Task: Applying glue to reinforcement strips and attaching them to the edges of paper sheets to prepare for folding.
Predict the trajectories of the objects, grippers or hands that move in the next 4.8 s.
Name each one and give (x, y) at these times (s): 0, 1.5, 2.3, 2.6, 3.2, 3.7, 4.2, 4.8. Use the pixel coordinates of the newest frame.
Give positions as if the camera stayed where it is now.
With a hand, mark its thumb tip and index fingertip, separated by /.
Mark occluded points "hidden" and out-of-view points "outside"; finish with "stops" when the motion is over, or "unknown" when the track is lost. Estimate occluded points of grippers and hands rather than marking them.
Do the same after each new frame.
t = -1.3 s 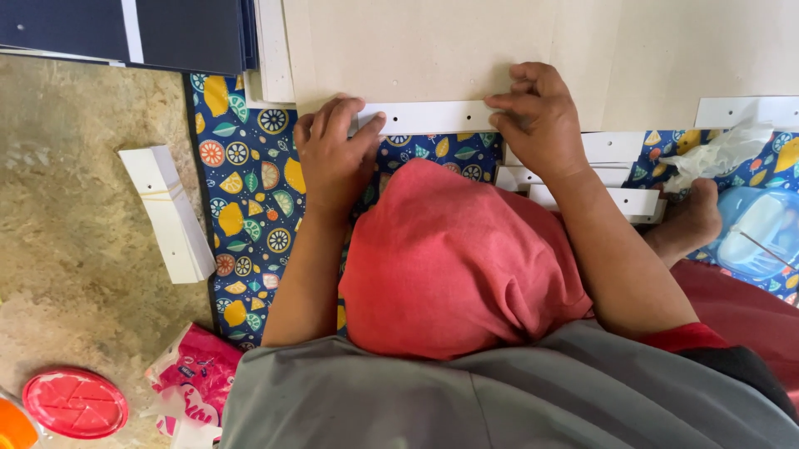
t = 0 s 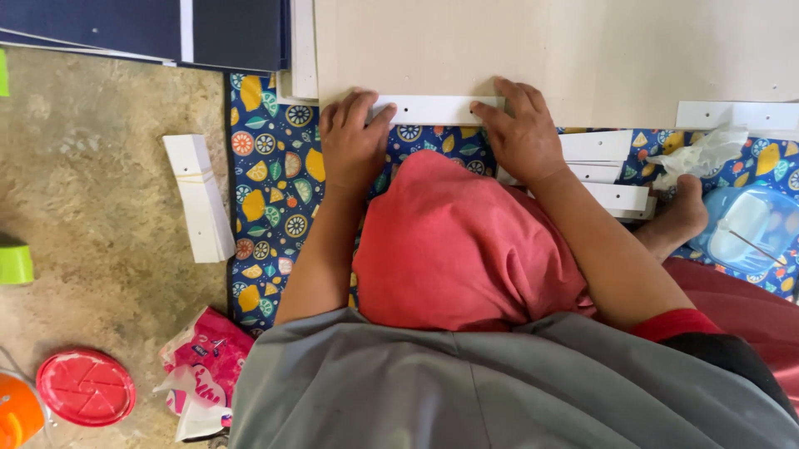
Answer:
navy POLO paper sheet with beige back: (562, 44) (562, 44) (562, 44) outside (796, 3) outside outside outside
white reinforcement strip with two holes: (437, 110) (491, 154) (489, 116) (496, 124) (629, 185) stops
left hand: (387, 119)/(390, 108) (403, 149)/(417, 106) (396, 115)/(400, 59) (386, 118)/(392, 78) (660, 183)/(700, 145) (705, 147)/(749, 116) (697, 151)/(736, 105) (721, 157)/(752, 106)
right hand: (491, 122)/(478, 105) (489, 138)/(488, 118) (597, 69)/(605, 30) (791, 126)/(777, 119) outside (687, 178)/(694, 172) (736, 139)/(785, 96) (784, 130)/outside

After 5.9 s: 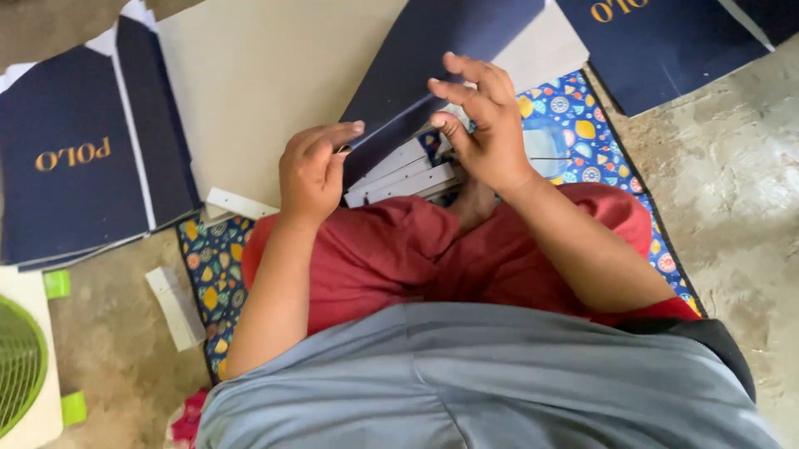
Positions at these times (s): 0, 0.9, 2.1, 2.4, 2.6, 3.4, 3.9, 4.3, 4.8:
navy POLO paper sheet with beige back: (337, 87) (357, 124) (378, 124) (384, 120) (375, 115) (364, 132) (360, 139) (354, 130) (366, 145)
white reinforcement strip with two holes: (243, 205) (234, 205) (228, 176) (228, 168) (228, 171) (220, 156) (214, 154) (205, 160) (199, 154)
left hand: (352, 149)/(356, 145) (335, 209)/(329, 208) (286, 224)/(238, 223) (392, 178)/(382, 164) (370, 174)/(370, 181) (293, 182)/(290, 193) (261, 176)/(264, 189) (354, 141)/(353, 153) (347, 137)/(344, 151)
right hand: (427, 114)/(427, 83) (357, 203)/(361, 193) (432, 171)/(435, 162) (398, 184)/(404, 170) (390, 189)/(396, 173) (537, 92)/(555, 92) (529, 97)/(543, 100) (521, 93)/(533, 97) (410, 148)/(422, 118)

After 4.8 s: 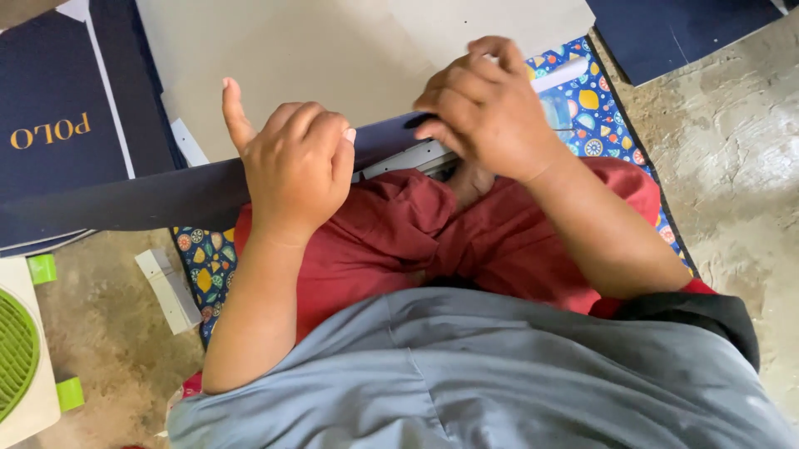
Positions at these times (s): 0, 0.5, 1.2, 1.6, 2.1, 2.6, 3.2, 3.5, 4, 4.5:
navy POLO paper sheet with beige back: (362, 131) (262, 181) (349, 131) (345, 137) (351, 152) (419, 108) (394, 34) (395, 24) (357, 53) (363, 71)
white reinforcement strip with two holes: (188, 143) (196, 149) (181, 152) (180, 165) (192, 178) (234, 154) (240, 43) (247, 47) (228, 97) hidden
left hand: (341, 121)/(338, 137) (386, 119)/(382, 132) (316, 107)/(317, 124) (310, 117)/(313, 135) (470, 245)/(476, 235) (243, 156)/(266, 151) (329, 144)/(315, 145) (330, 146)/(320, 148) (268, 138)/(291, 143) (308, 153)/(287, 131)
right hand: (407, 132)/(419, 100) (394, 132)/(418, 120) (572, 17)/(596, 32) (529, 38)/(542, 49) (482, 107)/(476, 123) (622, 58)/(598, 61) (428, 142)/(431, 112) (430, 158)/(423, 134) (503, 148)/(464, 139) (539, 110)/(515, 105)

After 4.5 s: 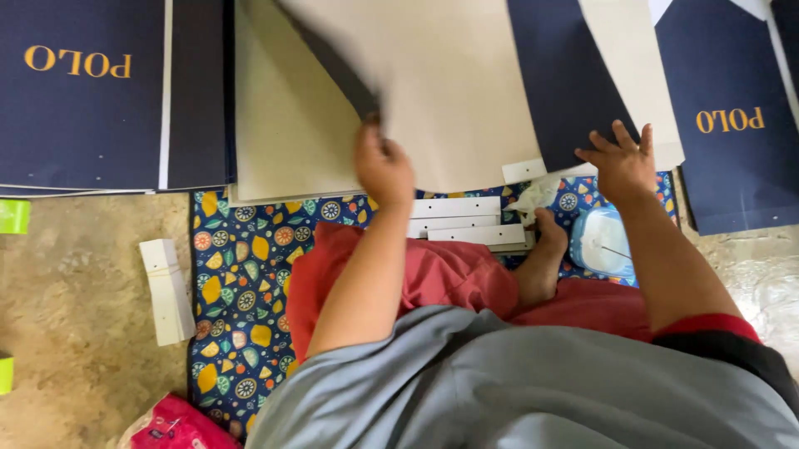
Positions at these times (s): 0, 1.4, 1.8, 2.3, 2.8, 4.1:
navy POLO paper sheet with beige back: (462, 75) (476, 86) (451, 85) (456, 80) (470, 78) (499, 188)
left hand: (387, 146)/(376, 117) (466, 144)/(480, 102) (486, 147)/(495, 103) (455, 139)/(491, 108) (464, 130)/(509, 107) (520, 230)/(524, 190)
right hand: (607, 164)/(582, 151) (562, 147)/(608, 118) (586, 181)/(593, 144) (582, 183)/(587, 152) (590, 174)/(597, 150) (688, 226)/(699, 213)

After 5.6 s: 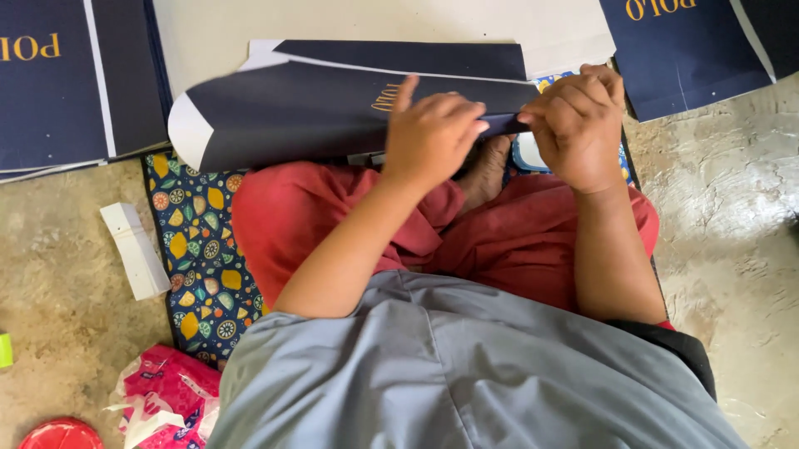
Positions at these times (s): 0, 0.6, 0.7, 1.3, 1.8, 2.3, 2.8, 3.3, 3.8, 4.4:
navy POLO paper sheet with beige back: (356, 106) (348, 107) (346, 108) (338, 112) (358, 93) (285, 1) (299, 42) (279, 40) (282, 47) (289, 44)
left hand: (479, 118)/(480, 108) (418, 120)/(410, 114) (395, 121)/(386, 118) (375, 118)/(372, 120) (265, 98)/(265, 104) (225, 75)/(217, 50) (268, 122)/(271, 95) (280, 117)/(259, 92) (279, 114)/(264, 92) (288, 115)/(266, 91)
right hand: (521, 104)/(529, 112) (530, 102)/(538, 113) (528, 100)/(535, 114) (439, 122)/(448, 109) (425, 65)/(418, 67) (376, 39)/(361, 33) (373, 90)/(368, 86) (319, 118)/(318, 83) (319, 124)/(319, 94) (285, 145)/(292, 108)

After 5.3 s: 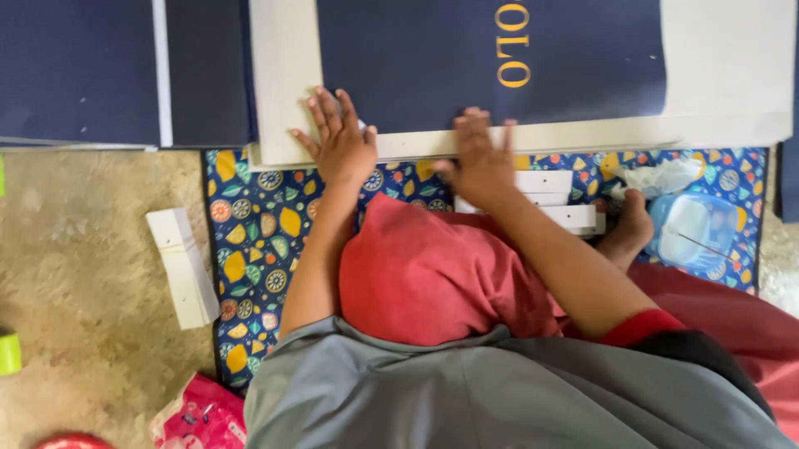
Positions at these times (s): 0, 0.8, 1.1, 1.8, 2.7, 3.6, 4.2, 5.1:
navy POLO paper sheet with beige back: (493, 56) (642, 62) (642, 62) (690, 77) (676, 93) (785, 133) (565, 129) (93, 87)
left hand: (370, 127)/(337, 92) outside outside outside (633, 173)/(646, 194) (502, 203)/(502, 165) (411, 182)/(410, 127) (349, 117)/(288, 83)
right hand: (434, 164)/(460, 117) (582, 152)/(612, 120) (581, 154)/(617, 127) (654, 136)/(673, 113) (685, 156)/(693, 140) outside/(739, 151) (660, 171)/(636, 171) (328, 164)/(327, 128)

